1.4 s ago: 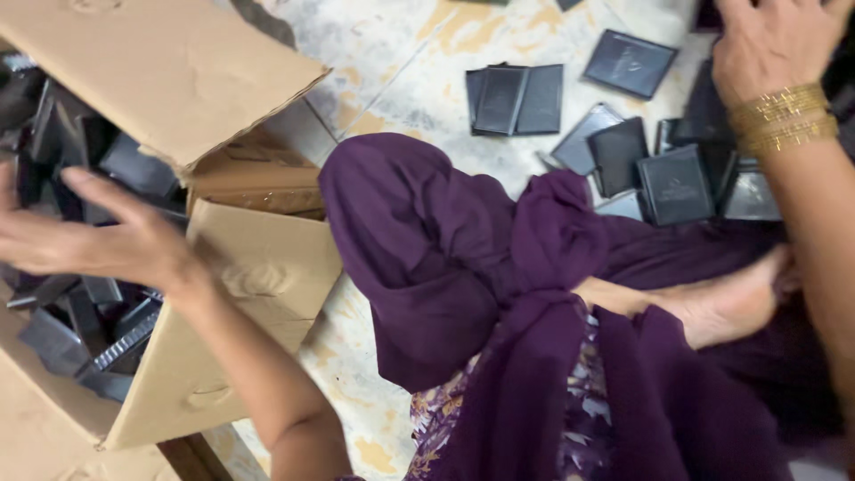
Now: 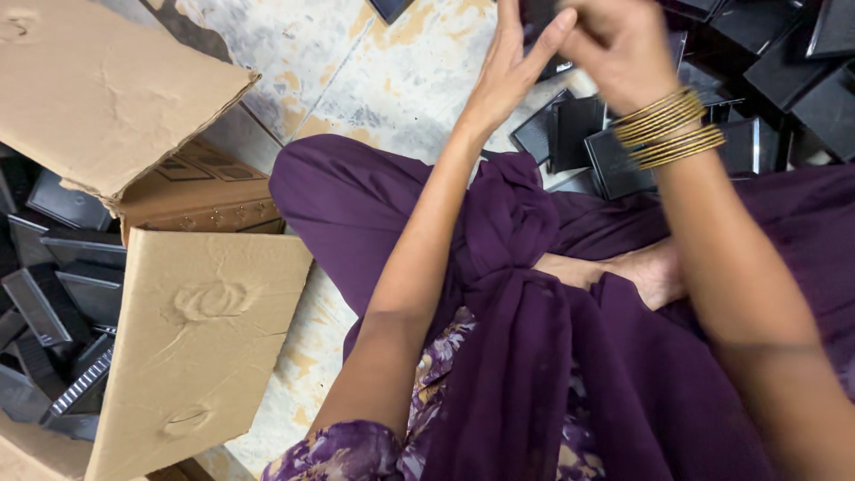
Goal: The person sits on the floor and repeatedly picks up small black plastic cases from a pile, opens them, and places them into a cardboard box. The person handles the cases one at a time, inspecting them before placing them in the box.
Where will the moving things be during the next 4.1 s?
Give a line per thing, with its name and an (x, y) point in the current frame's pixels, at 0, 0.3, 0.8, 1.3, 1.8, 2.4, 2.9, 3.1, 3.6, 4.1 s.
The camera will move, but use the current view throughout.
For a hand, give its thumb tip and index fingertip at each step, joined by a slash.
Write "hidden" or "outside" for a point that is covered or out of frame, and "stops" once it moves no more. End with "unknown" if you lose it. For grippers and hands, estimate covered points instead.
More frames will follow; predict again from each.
small black plastic case: (542, 29) (425, 21) (515, 25) (512, 33) (507, 34) (423, 32) hidden hidden hidden hidden
small black plastic case: hidden hidden hidden hidden hidden hidden hidden (653, 27) outside (526, 25)
left hand: (546, 22)/outside outside outside outside outside (361, 22)/(347, 13) (166, 119)/(152, 83) (371, 29)/outside (589, 45)/(569, 17) (513, 5)/outside
right hand: (552, 42)/(562, 34) (509, 75)/(510, 30) (522, 65)/(561, 30) (506, 79)/outside (514, 67)/(537, 5) (530, 61)/(546, 24) unknown

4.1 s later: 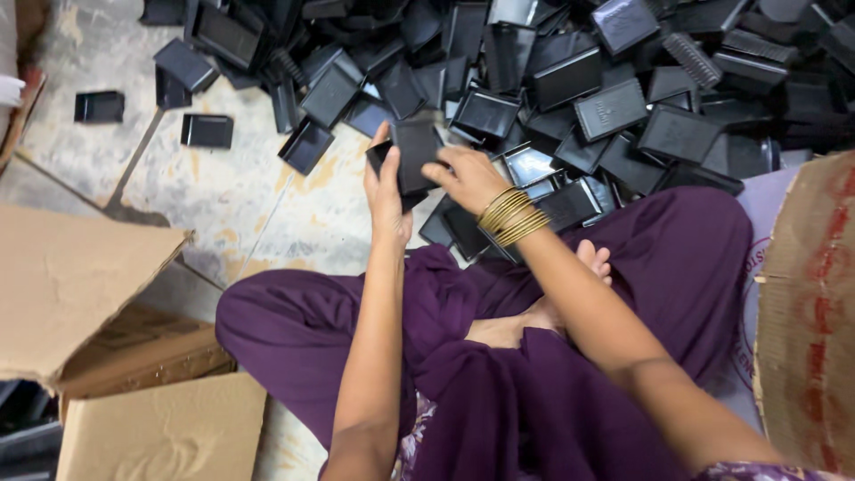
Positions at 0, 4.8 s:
right hand: (426, 170)/(441, 172) (484, 183)/(486, 183)

